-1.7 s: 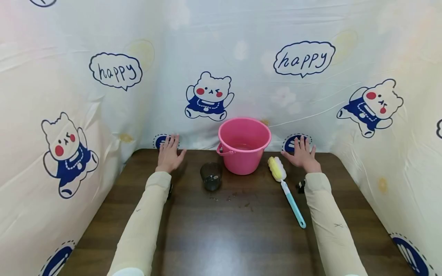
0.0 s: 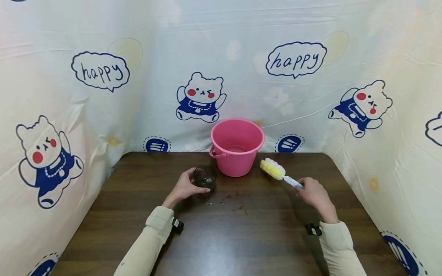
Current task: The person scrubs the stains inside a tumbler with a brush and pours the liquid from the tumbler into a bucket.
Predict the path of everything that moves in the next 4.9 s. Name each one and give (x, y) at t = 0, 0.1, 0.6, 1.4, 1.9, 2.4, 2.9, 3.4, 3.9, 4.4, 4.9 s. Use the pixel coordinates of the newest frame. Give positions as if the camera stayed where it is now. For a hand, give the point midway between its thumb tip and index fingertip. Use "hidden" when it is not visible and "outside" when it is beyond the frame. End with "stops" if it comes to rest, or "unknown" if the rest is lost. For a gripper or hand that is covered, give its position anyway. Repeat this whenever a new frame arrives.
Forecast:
dark translucent tumbler: (204, 180) (204, 178) (215, 178) (222, 175) (226, 178) (220, 177) (218, 176) (218, 177) (221, 179) stops
sponge brush with blue handle: (291, 182) (292, 183) (273, 186) (252, 178) (252, 171) (248, 174) (246, 174) (248, 176) (252, 181) stops
left hand: (200, 179) (201, 178) (210, 179) (219, 177) (223, 179) (217, 178) (213, 177) (215, 177) (219, 179) stops
right hand: (289, 189) (290, 190) (275, 194) (252, 183) (252, 174) (246, 178) (247, 179) (248, 181) stops

